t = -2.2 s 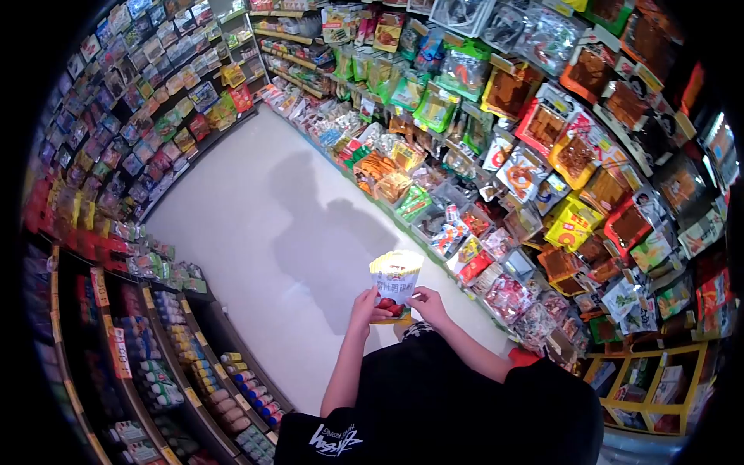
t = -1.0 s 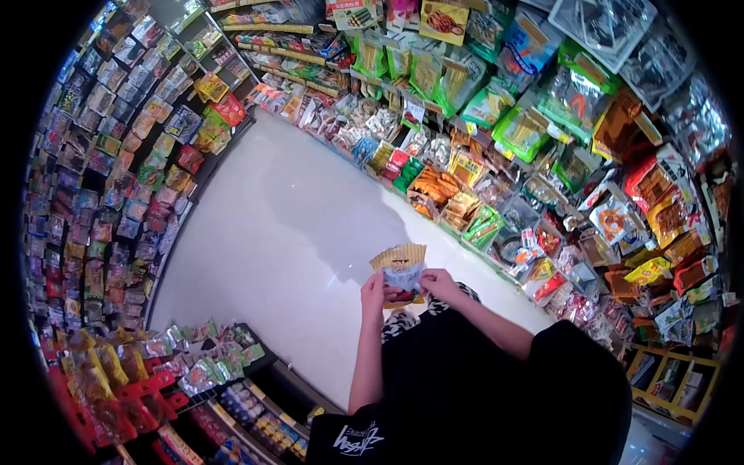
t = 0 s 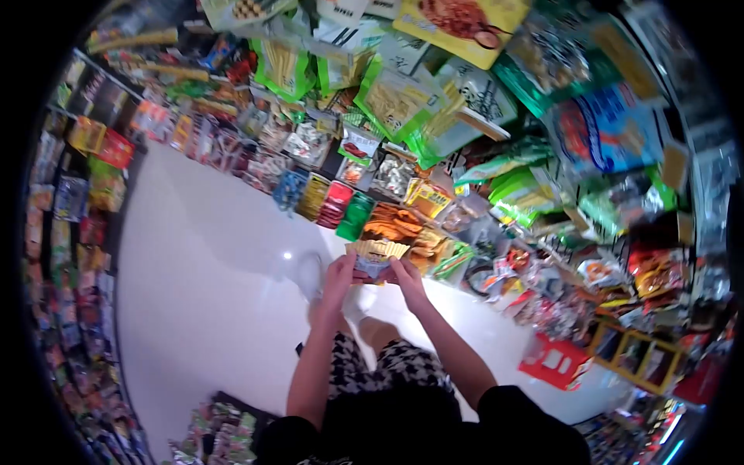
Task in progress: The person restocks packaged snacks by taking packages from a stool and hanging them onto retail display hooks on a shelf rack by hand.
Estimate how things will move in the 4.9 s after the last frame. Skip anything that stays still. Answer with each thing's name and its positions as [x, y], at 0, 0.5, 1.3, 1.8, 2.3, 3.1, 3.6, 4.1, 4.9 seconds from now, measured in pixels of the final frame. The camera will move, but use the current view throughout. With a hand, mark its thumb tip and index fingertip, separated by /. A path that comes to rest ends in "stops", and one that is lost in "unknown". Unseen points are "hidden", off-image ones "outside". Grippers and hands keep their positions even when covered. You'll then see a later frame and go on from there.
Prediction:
bunch of yellow-striped snack packets: [374, 260] [387, 185] [399, 165] [399, 163] [401, 164] [391, 164] hidden hidden hidden
left hand: [351, 251]/[362, 260] [370, 165]/[371, 181] [385, 144]/[390, 156] [385, 141]/[387, 158] [389, 141]/[388, 156] [319, 237]/[321, 241] [344, 261]/[346, 262] [487, 391]/[481, 390] [544, 411]/[538, 411]
right hand: [394, 259]/[387, 267] [399, 179]/[389, 189] [416, 166]/[407, 170] [415, 165]/[407, 169] [417, 162]/[412, 164] [385, 286]/[384, 288] [421, 363]/[417, 360] [465, 433]/[463, 429] [479, 461]/[478, 458]

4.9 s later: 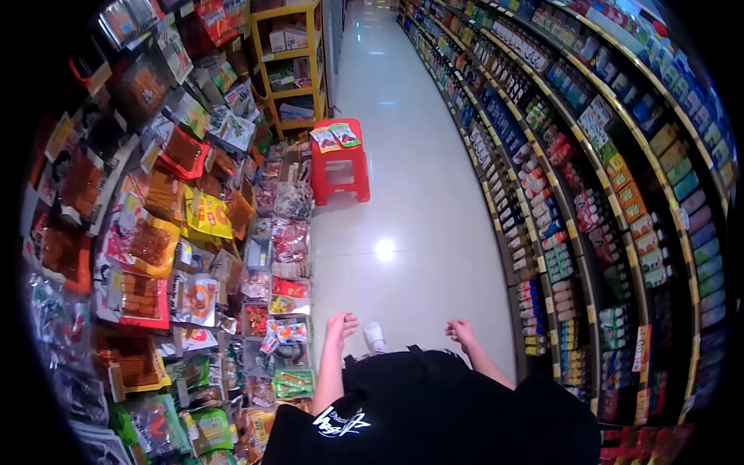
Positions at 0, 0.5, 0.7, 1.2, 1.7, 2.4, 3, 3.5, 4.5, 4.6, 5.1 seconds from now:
bunch of green-striped snack packets: [344, 136] [344, 136] [344, 136] [344, 136] [344, 136] [344, 136] [348, 129] [350, 122] [420, 244] [419, 261] [407, 340]
left hand: [345, 313]/[350, 313] [320, 287]/[325, 288] [308, 263]/[313, 266] [326, 177]/[330, 181] [326, 135]/[330, 138] [339, 133]/[338, 137] [345, 122]/[346, 126] [349, 115]/[353, 119] [440, 242]/[439, 237] [438, 257]/[437, 253] [427, 340]/[424, 330]
right hand: [450, 323]/[447, 325] [448, 281]/[447, 283] [435, 250]/[433, 252] [402, 176]/[400, 180] [394, 130]/[393, 134] [358, 114]/[358, 119] [350, 118]/[351, 123] [354, 110]/[355, 115] [420, 219]/[421, 225] [416, 237]/[418, 243] [401, 320]/[403, 324]

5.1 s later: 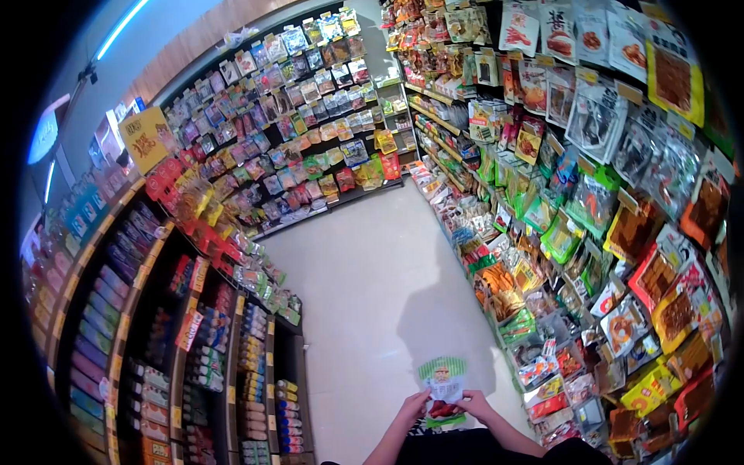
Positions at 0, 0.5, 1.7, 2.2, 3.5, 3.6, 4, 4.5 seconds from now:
bunch of green-striped snack packets: [443, 389] [417, 312] [437, 235] [448, 225] [457, 208] [459, 206] [468, 217] [499, 253]
left hand: [428, 390]/[431, 399] [394, 305]/[397, 314] [421, 218]/[426, 229] [434, 209]/[437, 219] [445, 188]/[443, 196] [447, 184]/[444, 192] [461, 194]/[460, 200] [491, 232]/[490, 235]
right hand: [456, 402]/[452, 400] [420, 317]/[417, 315] [441, 229]/[440, 228] [449, 216]/[450, 217] [454, 194]/[455, 196] [455, 192]/[456, 195] [470, 202]/[471, 204] [499, 236]/[500, 240]

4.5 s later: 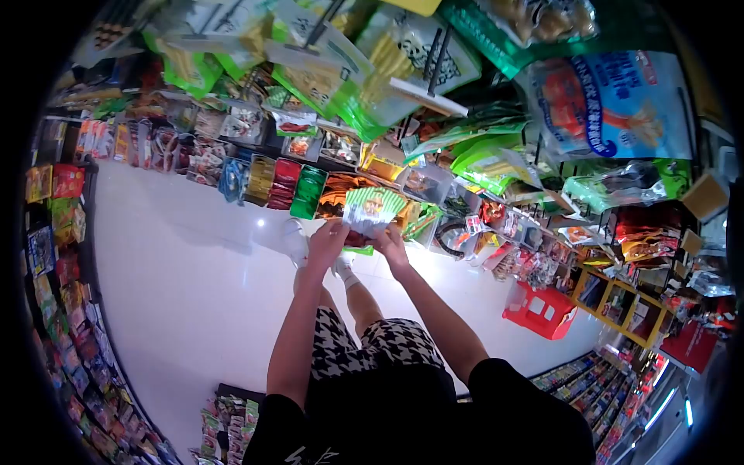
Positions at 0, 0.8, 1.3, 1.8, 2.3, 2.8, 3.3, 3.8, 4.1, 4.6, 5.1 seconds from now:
bunch of green-striped snack packets: [369, 217] [360, 184] [296, 145] [290, 135] [293, 131] [294, 131] [293, 127] [292, 124] [292, 124] hidden hidden
left hand: [345, 227]/[339, 223] [341, 195]/[338, 187] [285, 165]/[278, 155] [276, 148]/[274, 140] [273, 143]/[274, 133] [271, 141]/[273, 128] [272, 134]/[271, 119] [246, 309]/[247, 311] [266, 389]/[267, 385] [300, 421]/[301, 415] [287, 461]/[284, 457]
right hand: [377, 230]/[376, 226] [374, 195]/[369, 192] [313, 157]/[310, 153] [308, 139]/[304, 141] [309, 133]/[304, 137] [310, 135]/[305, 139] [311, 126]/[308, 130] [326, 250]/[326, 244] [340, 297]/[339, 292] [352, 341]/[349, 338] [312, 440]/[305, 435]

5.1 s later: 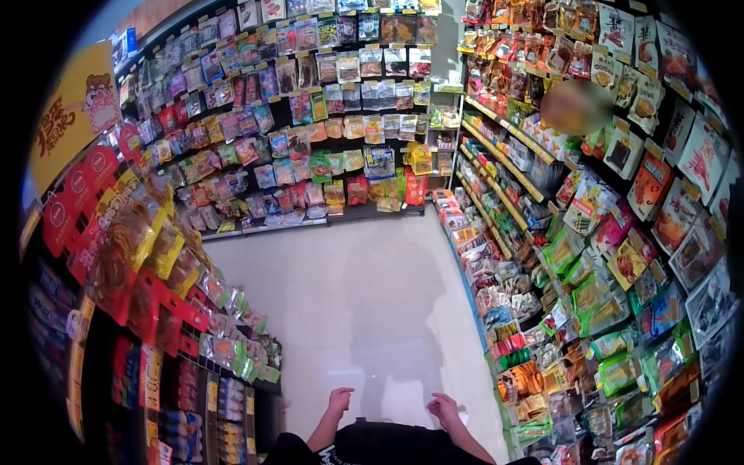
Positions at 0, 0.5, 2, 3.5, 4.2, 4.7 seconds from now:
left hand: [349, 394]/[354, 390] [358, 386]/[364, 381] [364, 386]/[371, 384] outside outside unknown
right hand: [437, 399]/[433, 395] [436, 413]/[434, 410] [437, 424]/[434, 419] outside unknown

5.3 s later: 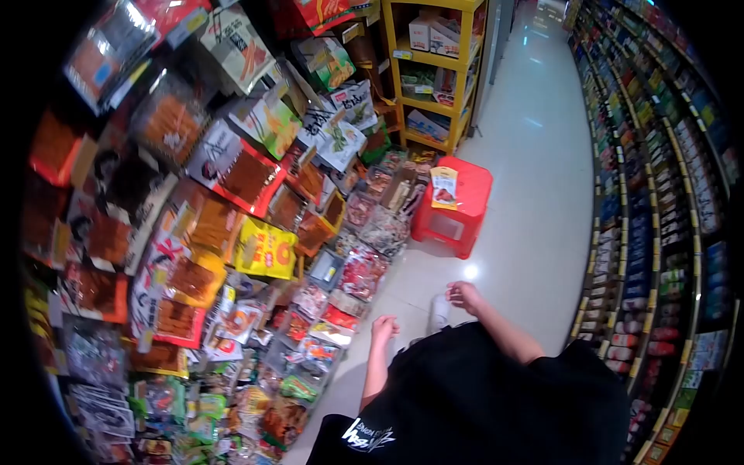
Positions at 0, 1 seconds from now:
left hand: [390, 319]/[395, 318] [328, 119]/[325, 115]
right hand: [454, 288]/[448, 287] [440, 180]/[436, 183]

